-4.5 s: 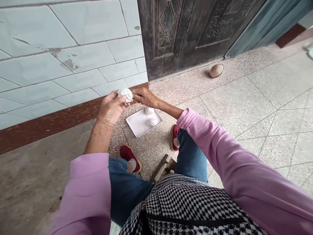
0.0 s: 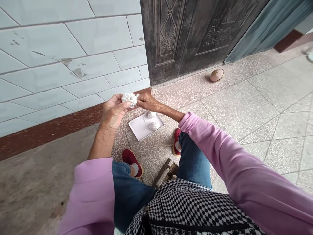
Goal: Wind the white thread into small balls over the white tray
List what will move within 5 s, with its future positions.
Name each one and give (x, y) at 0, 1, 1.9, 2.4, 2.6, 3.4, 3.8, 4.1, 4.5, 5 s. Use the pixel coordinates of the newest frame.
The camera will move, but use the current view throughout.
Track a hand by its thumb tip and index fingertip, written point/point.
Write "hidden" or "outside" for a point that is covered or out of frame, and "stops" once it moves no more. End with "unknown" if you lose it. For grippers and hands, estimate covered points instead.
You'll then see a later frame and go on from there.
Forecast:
white thread ball: (130, 99) (124, 94) (125, 92) (133, 103) (133, 103) (132, 102) (128, 101) (122, 100) (133, 103) (126, 99)
left hand: (133, 101)/(123, 98) (128, 98)/(120, 93) (127, 90)/(122, 94) (138, 105)/(132, 105) (136, 103)/(133, 103) (134, 106)/(128, 100) (131, 103)/(121, 100) (128, 101)/(115, 99) (135, 106)/(127, 101) (129, 99)/(122, 99)
right hand: (131, 101)/(137, 106) (129, 95)/(129, 97) (118, 89)/(130, 95) (127, 95)/(135, 102) (129, 92)/(139, 100) (122, 90)/(139, 97) (122, 94)/(134, 102) (121, 108)/(130, 113) (122, 92)/(138, 97) (121, 99)/(133, 105)

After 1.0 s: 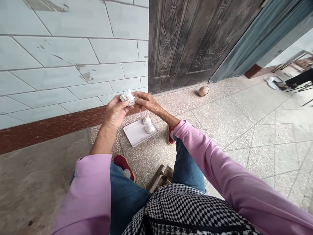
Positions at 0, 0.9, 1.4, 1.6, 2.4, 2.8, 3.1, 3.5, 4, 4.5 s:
white thread ball: (128, 98) (128, 96) (133, 107) (135, 106) (133, 106) (130, 105) (123, 104) (134, 107) (128, 103) (133, 109)
left hand: (131, 101)/(124, 97) (131, 95)/(124, 99) (138, 108)/(132, 109) (138, 106)/(133, 107) (135, 109)/(129, 104) (133, 107)/(122, 103) (129, 105)/(116, 103) (136, 109)/(128, 105) (131, 103)/(124, 103) (134, 112)/(128, 108)
right hand: (131, 100)/(131, 101) (122, 94)/(131, 100) (129, 100)/(135, 106) (131, 97)/(139, 105) (126, 95)/(139, 102) (124, 98)/(134, 106) (122, 111)/(130, 115) (125, 96)/(138, 102) (123, 103)/(133, 108) (122, 99)/(138, 102)

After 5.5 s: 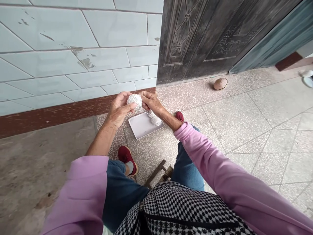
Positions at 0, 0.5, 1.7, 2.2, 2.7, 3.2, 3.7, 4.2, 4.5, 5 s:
white thread ball: (135, 101) (131, 97) (138, 100) (129, 101) (131, 96) (131, 99) (124, 95) (135, 100) (126, 99) (136, 102)
left hand: (138, 105)/(130, 97) (136, 102)/(128, 94) (139, 103)/(134, 99) (135, 104)/(128, 99) (133, 97)/(124, 95) (132, 98)/(127, 97) (127, 95)/(120, 95) (138, 102)/(131, 99) (130, 99)/(118, 97) (138, 107)/(132, 98)
right hand: (128, 91)/(141, 99) (125, 97)/(137, 103) (132, 89)/(141, 98) (124, 102)/(136, 108) (126, 101)/(136, 105) (129, 105)/(142, 106) (130, 107)/(133, 112) (133, 94)/(139, 103) (126, 110)/(134, 115) (131, 89)/(142, 99)

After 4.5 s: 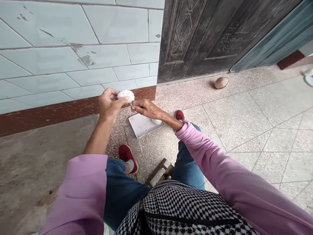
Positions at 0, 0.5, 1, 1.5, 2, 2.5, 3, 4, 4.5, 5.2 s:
white thread ball: (126, 97) (137, 100) (126, 96) (136, 101) (126, 94) (137, 103) (129, 94) (124, 94) (140, 103) (129, 98)
left hand: (130, 97)/(118, 95) (139, 105)/(132, 96) (131, 98)/(118, 93) (138, 107)/(130, 98) (132, 95)/(116, 94) (139, 107)/(135, 100) (133, 97)/(121, 93) (128, 90)/(119, 94) (142, 104)/(135, 101) (136, 101)/(127, 97)
right hand: (126, 108)/(134, 113) (131, 86)/(143, 97) (127, 109)/(135, 113) (134, 90)/(140, 98) (132, 106)/(136, 112) (130, 91)/(144, 97) (129, 99)/(133, 101) (129, 106)/(134, 109) (131, 90)/(143, 98) (131, 102)/(137, 107)

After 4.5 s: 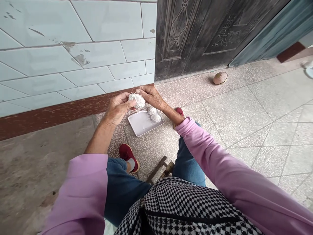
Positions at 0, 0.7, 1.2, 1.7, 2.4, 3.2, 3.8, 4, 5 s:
white thread ball: (137, 101) (126, 97) (137, 101) (134, 98) (132, 97) (127, 101) (121, 95) (131, 102) (135, 103)
left hand: (139, 102)/(132, 99) (134, 99)/(124, 95) (138, 99)/(133, 100) (136, 98)/(130, 96) (134, 100)/(127, 94) (129, 100)/(123, 99) (126, 95)/(117, 96) (136, 106)/(128, 103) (135, 105)/(132, 100)
right hand: (128, 88)/(140, 97) (128, 101)/(134, 106) (124, 87)/(142, 94) unknown

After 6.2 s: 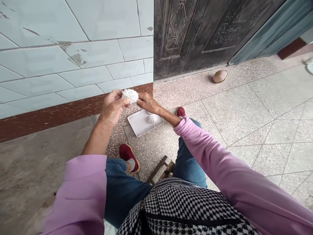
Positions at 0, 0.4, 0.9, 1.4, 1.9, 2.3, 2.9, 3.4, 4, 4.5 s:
white thread ball: (130, 96) (128, 94) (132, 98) (127, 99) (126, 94) (130, 102) (124, 94) (136, 102) (124, 93) (128, 96)
left hand: (133, 100)/(124, 95) (128, 98)/(122, 93) (134, 98)/(129, 98) (132, 101)/(124, 101) (129, 97)/(121, 93) (136, 105)/(129, 99) (128, 94)/(116, 94) (138, 106)/(134, 99) (128, 94)/(115, 92) (131, 97)/(126, 95)
right hand: (130, 99)/(136, 103) (121, 103)/(133, 105) (125, 103)/(135, 105) (125, 105)/(133, 110) (127, 105)/(133, 111) (124, 94)/(136, 101) (129, 105)/(134, 110) (124, 90)/(141, 94) (126, 102)/(134, 105) (118, 93)/(134, 104)

